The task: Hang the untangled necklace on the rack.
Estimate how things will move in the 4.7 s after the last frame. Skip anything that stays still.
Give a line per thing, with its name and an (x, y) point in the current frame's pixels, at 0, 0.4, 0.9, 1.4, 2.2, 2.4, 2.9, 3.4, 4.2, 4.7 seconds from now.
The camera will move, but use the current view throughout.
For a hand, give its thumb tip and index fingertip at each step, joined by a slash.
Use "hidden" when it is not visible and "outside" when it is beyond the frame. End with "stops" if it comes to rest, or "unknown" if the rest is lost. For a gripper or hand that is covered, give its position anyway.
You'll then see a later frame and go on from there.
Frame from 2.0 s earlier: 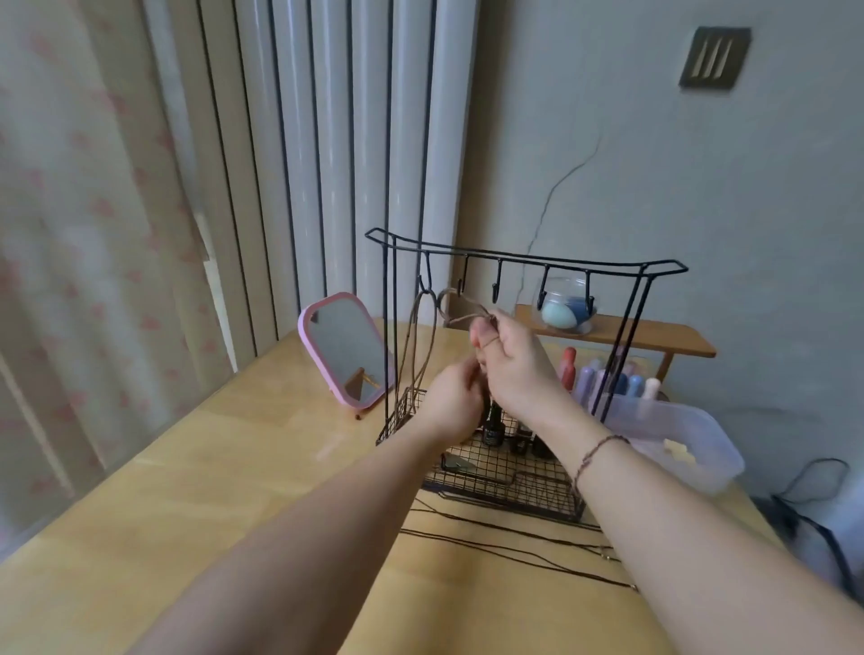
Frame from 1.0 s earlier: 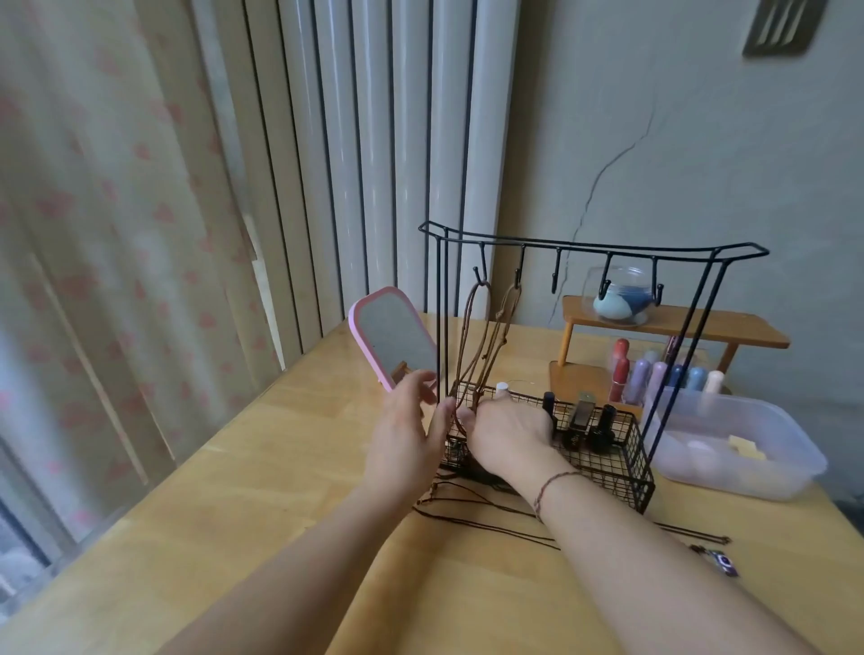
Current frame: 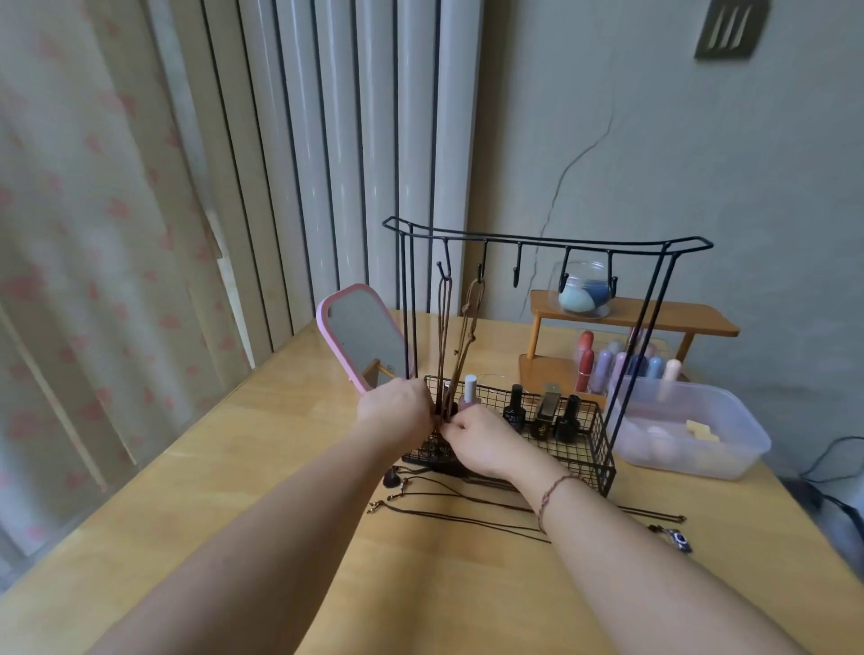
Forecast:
brown beaded cord necklace with dark round pendant: (462, 358) (477, 374) stops
black cord necklace with silver flower pendant: (486, 524) (486, 524) (504, 551) (537, 568) outside (669, 473) (553, 360) (531, 316) (514, 373) (494, 367)
left hand: (424, 407)/(418, 406) (400, 409)/(404, 398) (473, 521)/(479, 511) (486, 529)/(489, 547) (615, 473)/(658, 484) (580, 396)/(605, 409) (545, 205)/(558, 244) (522, 197)/(520, 228) (469, 303)/(486, 293) (450, 456)/(462, 432)
right hand: (441, 422)/(448, 452) (483, 443)/(474, 424) (523, 517)/(511, 507) (537, 515)/(545, 532) (615, 451)/(611, 469) (607, 420)/(595, 439) (553, 309)/(540, 320) (538, 289)/(533, 298) (494, 406)/(508, 417) (480, 411)/(469, 417)

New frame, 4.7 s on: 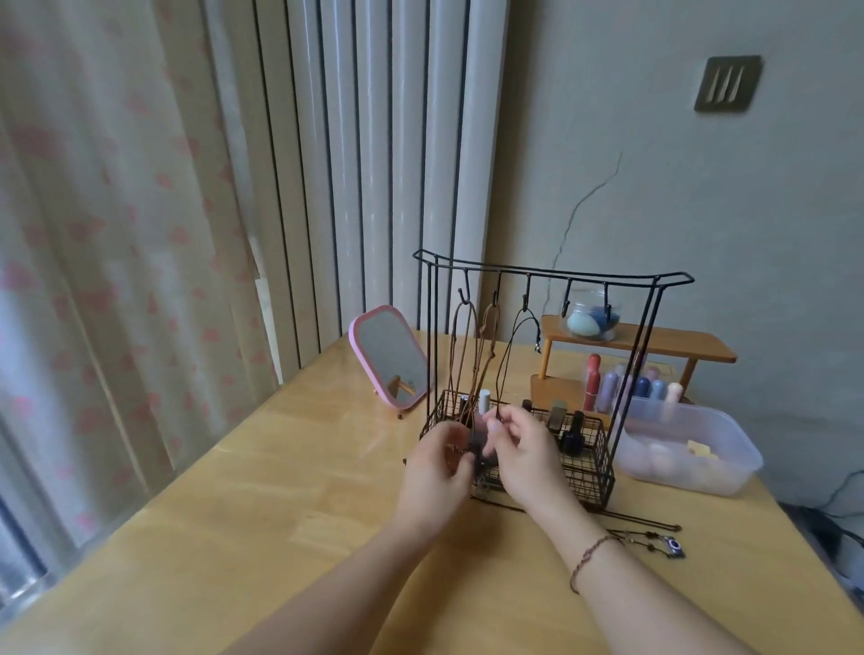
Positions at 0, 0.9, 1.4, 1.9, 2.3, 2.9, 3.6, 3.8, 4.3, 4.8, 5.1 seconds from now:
black cord necklace with blue square pendant: (513, 508) (513, 508) (513, 508) (530, 515) (531, 524) (535, 545) (543, 525) (527, 461) (480, 419) (509, 424) (540, 417)
left hand: (464, 458)/(476, 436) (532, 298)/(552, 317) (511, 400)/(512, 401) (474, 509)/(479, 500) (463, 505)/(463, 502) (443, 508)/(450, 509) (476, 438)/(489, 431) (466, 365)/(473, 358) (426, 271)/(437, 273) (487, 318)/(526, 267) (559, 317)/(577, 289)
right hand: (492, 419)/(482, 424) (500, 411)/(493, 427) (499, 460)/(517, 459) (563, 515)/(558, 513) (596, 536)/(579, 540) (607, 556)/(615, 578) (501, 436)/(485, 459) (519, 409)/(518, 441) (509, 520)/(508, 550) (546, 463)/(524, 459) (571, 299)/(541, 306)

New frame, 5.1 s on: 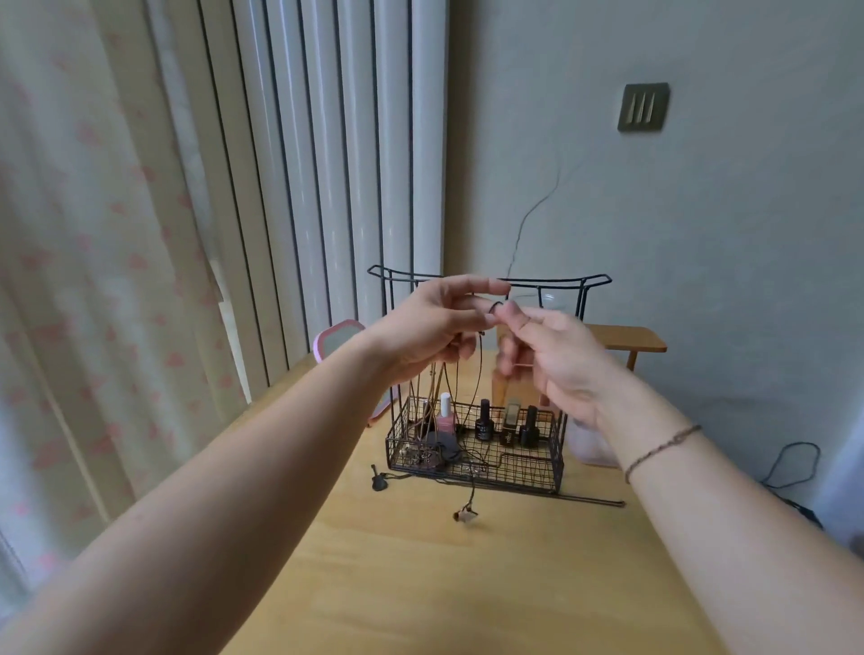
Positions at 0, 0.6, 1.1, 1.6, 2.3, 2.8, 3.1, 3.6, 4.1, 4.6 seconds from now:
black cord necklace with silver flower pendant: (473, 378) (473, 378) (473, 378) (473, 378) (473, 373) (468, 352) (468, 371) (458, 377) (454, 377) (469, 376)
black cord necklace with blue square pendant: (475, 405) (477, 394) (486, 389) (490, 389) (497, 370) (498, 387) stops
left hand: (493, 319)/(508, 294) (489, 308)/(500, 309) (442, 399)/(451, 387) (474, 414)/(467, 400) (467, 344)/(469, 347) (456, 298)/(462, 309) (458, 301)/(463, 307) (470, 373)/(459, 375) (462, 394)/(460, 426) (435, 443)/(436, 469)
right hand: (502, 303)/(479, 311) (516, 316)/(520, 322) (442, 460)/(448, 449) (447, 492)/(449, 490) (492, 351)/(491, 349) (457, 347)/(450, 375) (464, 373)/(463, 402) (447, 471)/(450, 483) (463, 471)/(462, 427) (476, 417)/(522, 404)

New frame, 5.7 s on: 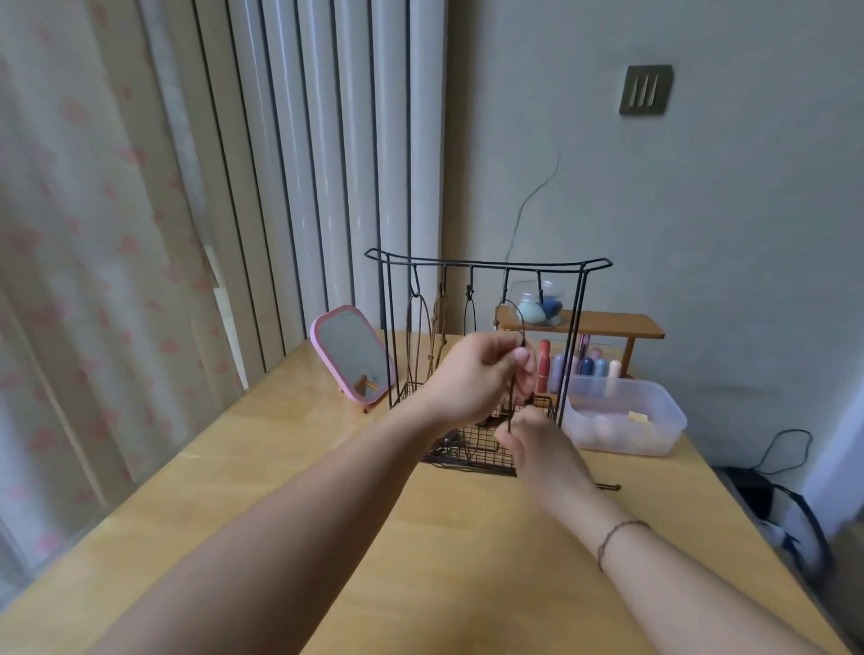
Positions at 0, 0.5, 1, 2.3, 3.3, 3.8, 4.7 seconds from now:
black cord necklace with blue square pendant: (516, 371) (494, 371) stops
dark cord necklace with black guitar pendant: (493, 473) (493, 473) (483, 471) (532, 541) (552, 586) (495, 509) (522, 378)
left hand: (521, 350)/(530, 374) (457, 391)/(464, 391) (391, 467)/(388, 461) (487, 520)/(493, 538) (484, 532)/(497, 548) (393, 492)/(394, 496) (520, 478)/(507, 490)
right hand: (512, 433)/(510, 453) (483, 428)/(490, 431) (515, 464)/(507, 452) (533, 536)/(564, 560) (542, 593)/(567, 607) (600, 516)/(615, 519) (514, 264)/(519, 268)

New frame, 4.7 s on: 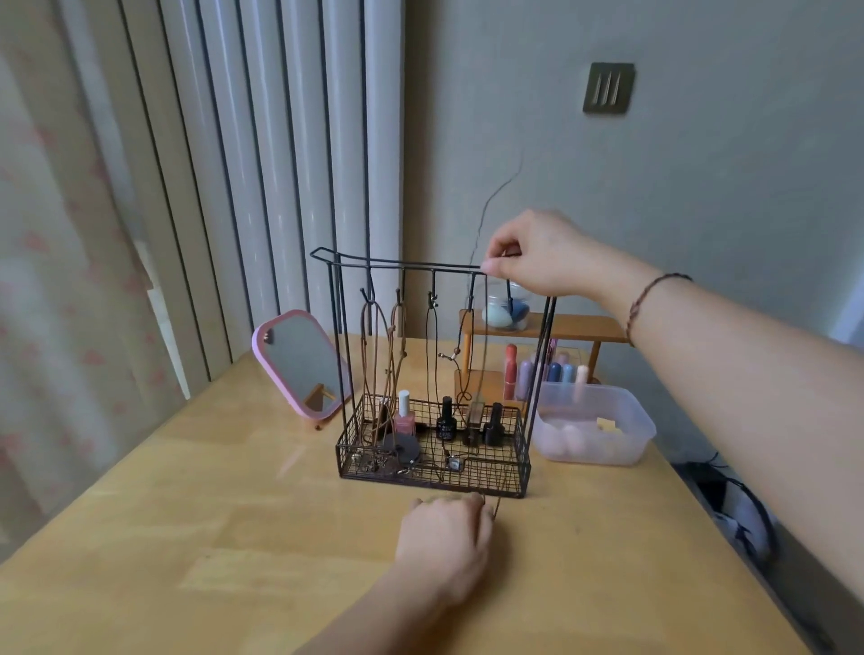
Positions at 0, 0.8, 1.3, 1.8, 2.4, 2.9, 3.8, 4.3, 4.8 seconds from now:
dark cord necklace with black guitar pendant: (490, 398) (533, 493) (528, 421) (506, 387) (504, 384) (509, 371) stops
left hand: (488, 501)/(474, 514) outside (501, 495)/(512, 483) (519, 430)/(513, 412) (470, 455)/(477, 450) (463, 342)/(448, 332) (454, 384)/(461, 407) (455, 441)/(447, 442) (433, 486)/(421, 495)
right hand: (479, 265)/(485, 269) (515, 486)/(511, 467) (540, 442)/(526, 474) (506, 393)/(495, 408) (505, 401)/(505, 373) (477, 358)/(462, 365) (466, 407)/(454, 405) (500, 431)/(478, 408) (394, 399)/(420, 395)

